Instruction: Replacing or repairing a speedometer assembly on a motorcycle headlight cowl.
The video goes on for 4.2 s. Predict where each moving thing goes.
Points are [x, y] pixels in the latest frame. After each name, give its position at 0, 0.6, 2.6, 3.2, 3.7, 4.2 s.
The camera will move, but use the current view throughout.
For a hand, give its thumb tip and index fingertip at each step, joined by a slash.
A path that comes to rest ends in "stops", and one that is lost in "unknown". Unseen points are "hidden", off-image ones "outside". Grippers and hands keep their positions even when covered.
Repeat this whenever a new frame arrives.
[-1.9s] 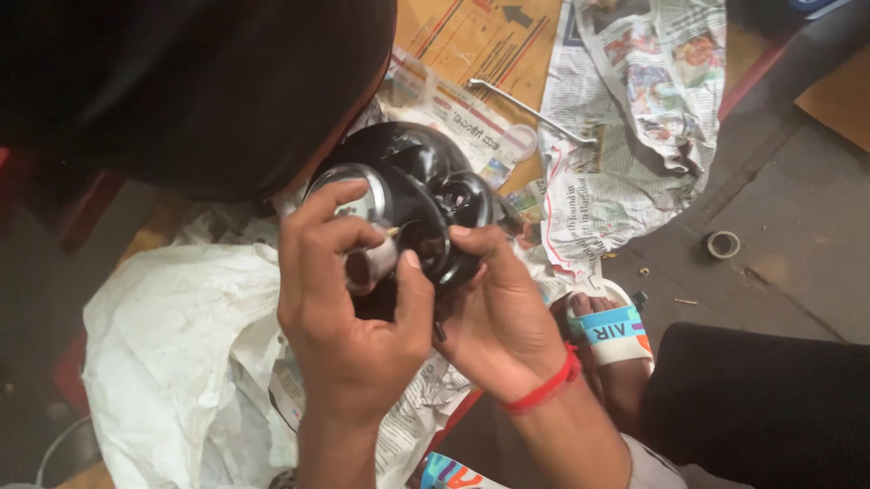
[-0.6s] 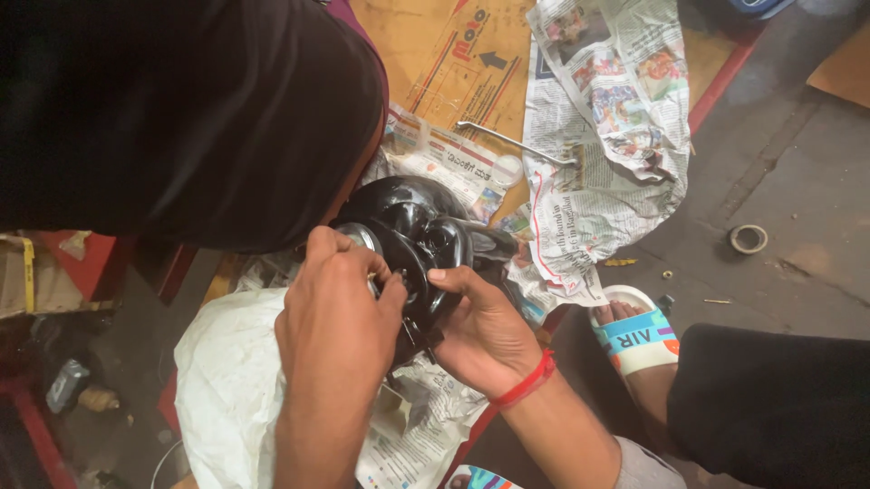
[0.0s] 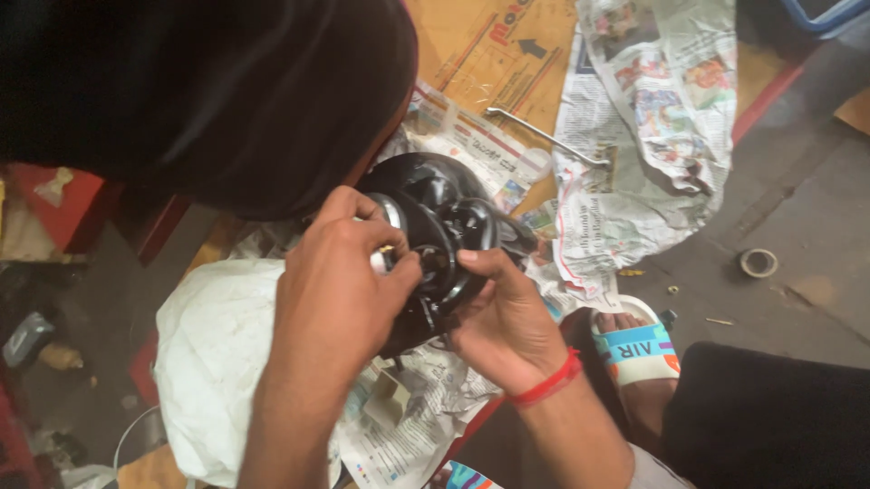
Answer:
glossy black headlight cowl with speedometer: [424, 247] [407, 242] hidden hidden [447, 268] [427, 265]
small round chrome-rimmed gauge: [381, 261] hidden [374, 227] hidden hidden hidden
left hand: [412, 262]/[399, 250] [420, 245]/[411, 239] [418, 240]/[406, 226] [399, 236]/[387, 244] [403, 248]/[396, 240] [403, 261]/[403, 245]

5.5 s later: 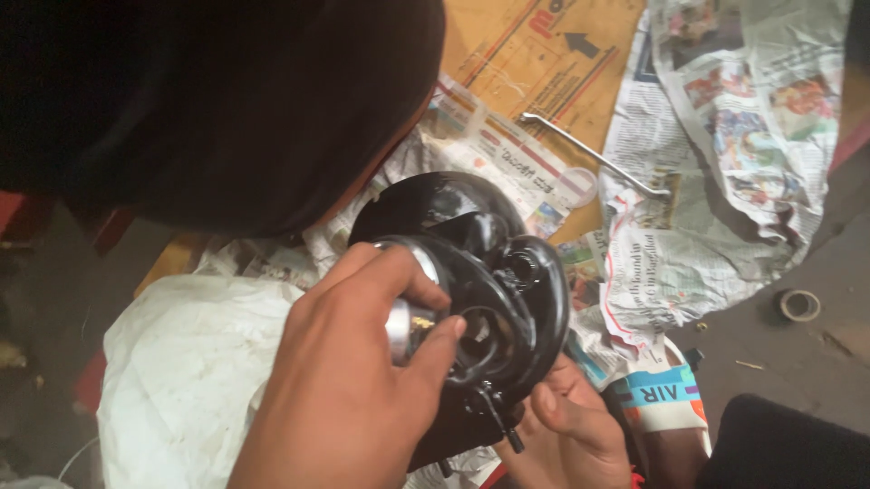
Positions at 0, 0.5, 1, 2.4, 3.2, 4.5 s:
small round chrome-rimmed gauge: [405, 330] [407, 315] hidden [385, 364] [444, 391] [457, 378]
left hand: [452, 330]/[432, 312] [427, 324]/[411, 300] [393, 304]/[393, 288] [410, 400]/[412, 319] [468, 422]/[450, 333] [467, 410]/[438, 328]

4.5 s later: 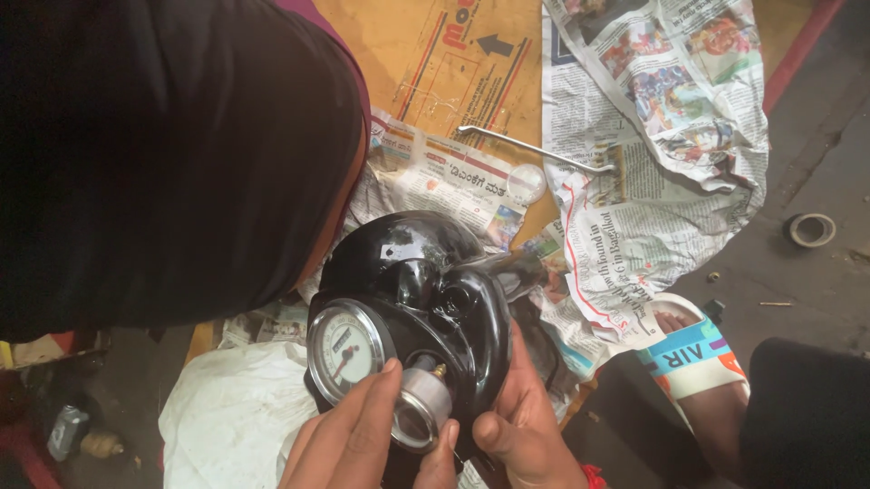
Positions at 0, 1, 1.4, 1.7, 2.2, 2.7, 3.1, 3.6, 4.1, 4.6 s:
glossy black headlight cowl with speedometer: [411, 333] [412, 327] [411, 320] [410, 320] [408, 318] [407, 317] [409, 314] [408, 314] [416, 333] [388, 379]
small round chrome-rimmed gauge: [419, 406] [419, 388] [422, 383] [423, 382] [421, 380] [418, 379] [419, 378] [416, 374] stops
left hand: [439, 433]/[388, 366] [449, 419]/[389, 349] [446, 412]/[396, 345] [443, 412]/[399, 342] [444, 409]/[399, 342] [443, 407]/[405, 337] [437, 423]/[411, 342] [419, 404]/[403, 332] [434, 402]/[401, 330] outside
right hand: [484, 419]/[477, 303] [484, 425]/[476, 302] [477, 411]/[463, 303] [478, 405]/[464, 306] [468, 406]/[471, 298] [465, 409]/[474, 300] [465, 409]/[473, 298] [461, 407]/[472, 298] [467, 395]/[469, 300] [457, 419]/[453, 321]

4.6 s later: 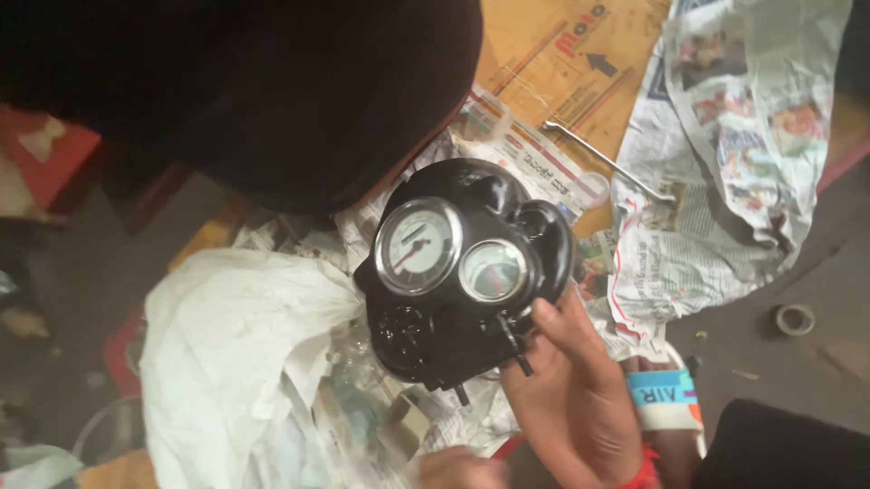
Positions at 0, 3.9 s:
glossy black headlight cowl with speedometer: [462, 272] [458, 224]
small round chrome-rimmed gauge: [492, 270] [479, 215]
left hand: [458, 450]/[448, 447] [564, 306]/[540, 288]
right hand: [539, 310]/[529, 242] [508, 200]/[463, 204]

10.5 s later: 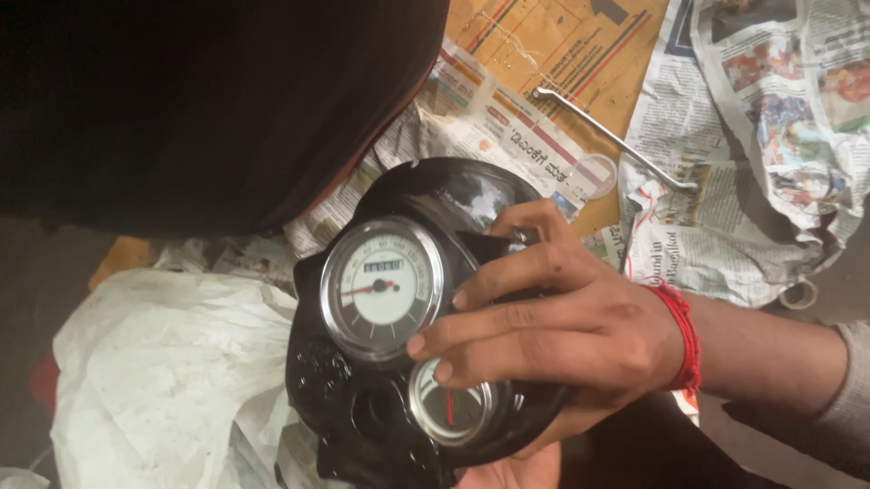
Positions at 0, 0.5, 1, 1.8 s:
glossy black headlight cowl with speedometer: [432, 323] [379, 306] [354, 296] [368, 287]
small round chrome-rimmed gauge: [455, 399] [424, 357] [413, 332] [406, 317]
right hand: [479, 438]/[451, 374] [452, 391]/[427, 330] [412, 385]/[412, 314] [419, 382]/[406, 297]

